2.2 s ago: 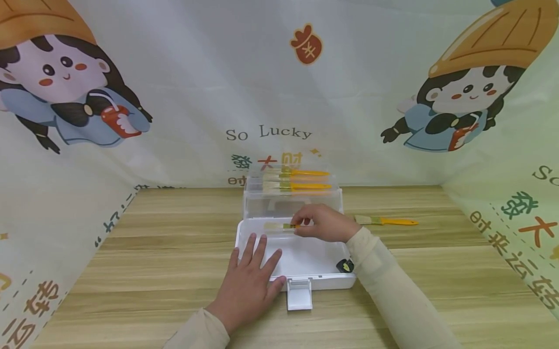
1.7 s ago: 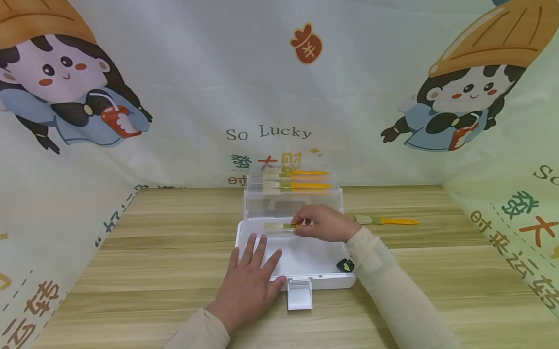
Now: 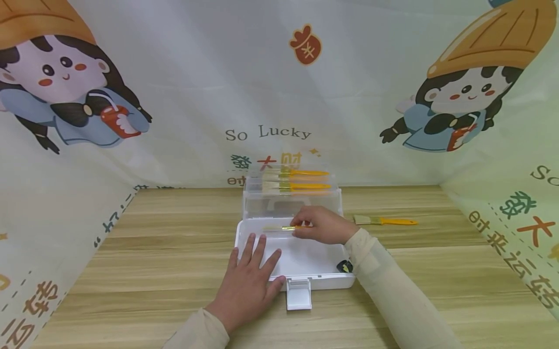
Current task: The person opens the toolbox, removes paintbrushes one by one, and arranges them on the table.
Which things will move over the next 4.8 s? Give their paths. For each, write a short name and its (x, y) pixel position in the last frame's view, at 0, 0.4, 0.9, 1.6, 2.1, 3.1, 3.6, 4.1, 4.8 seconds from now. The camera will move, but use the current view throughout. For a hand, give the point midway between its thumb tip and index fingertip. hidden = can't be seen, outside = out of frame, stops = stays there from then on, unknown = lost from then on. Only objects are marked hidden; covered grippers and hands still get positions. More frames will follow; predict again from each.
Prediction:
orange-handled paintbrush: (296, 229) (296, 228) (296, 228) (297, 225) (298, 224) (303, 217) (310, 212) (337, 209) (386, 220)
right hand: (284, 228) (284, 228) (284, 229) (285, 224) (285, 225) (290, 217) (298, 212) (322, 210) (366, 220)

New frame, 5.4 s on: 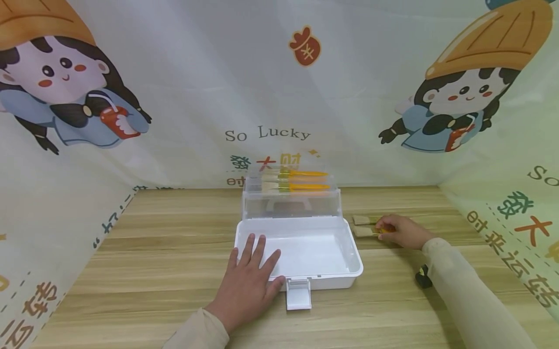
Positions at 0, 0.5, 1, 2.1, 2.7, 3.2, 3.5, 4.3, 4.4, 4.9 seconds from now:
right hand: (363, 230) (366, 230) (366, 228) (318, 195) (288, 193) (284, 192) stops

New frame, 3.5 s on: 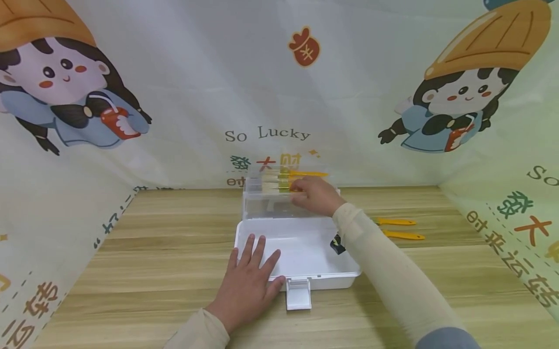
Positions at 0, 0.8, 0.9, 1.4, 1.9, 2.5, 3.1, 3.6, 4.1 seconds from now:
orange-handled paintbrush: (295, 190) (295, 190) (295, 191) (295, 189) (296, 189) (297, 189) (297, 186) (306, 186) (331, 191)
right hand: (283, 194) (283, 194) (283, 194) (283, 191) (283, 190) (284, 189) (285, 188) (293, 187) (317, 191)

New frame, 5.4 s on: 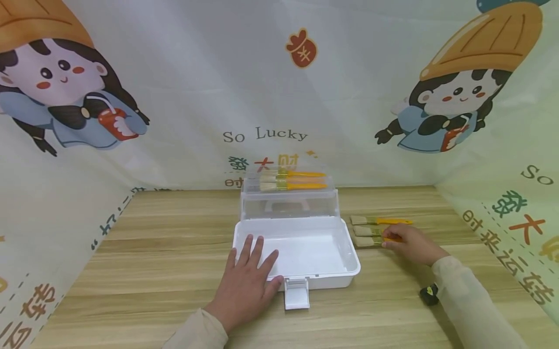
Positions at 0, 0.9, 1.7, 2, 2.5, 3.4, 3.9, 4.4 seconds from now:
orange-handled paintbrush: (389, 240) (392, 245) (401, 245) stops
right hand: (368, 238) (371, 242) (339, 203) (303, 190) (283, 189) (279, 191) stops

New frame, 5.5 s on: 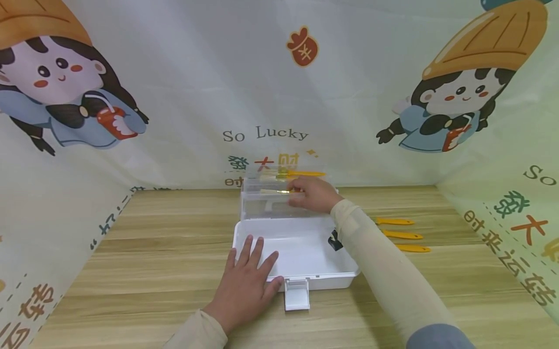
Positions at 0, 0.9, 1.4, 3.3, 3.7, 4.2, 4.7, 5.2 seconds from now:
orange-handled paintbrush: (293, 192) (294, 190) (294, 190) (340, 197) (377, 220) (394, 248) (398, 261) (399, 262)
right hand: (280, 195) (281, 191) (281, 191) (326, 199) (356, 219) (374, 245) (376, 257) (375, 258)

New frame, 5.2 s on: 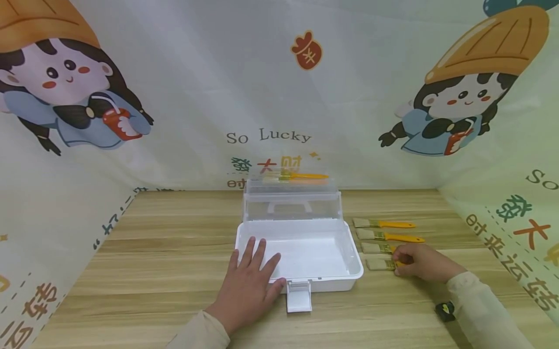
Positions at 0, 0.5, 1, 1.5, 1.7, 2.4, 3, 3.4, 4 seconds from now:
orange-handled paintbrush: (401, 265) (432, 269) stops
right hand: (378, 261) (356, 218) (304, 183) (287, 179) (285, 179) (280, 182) stops

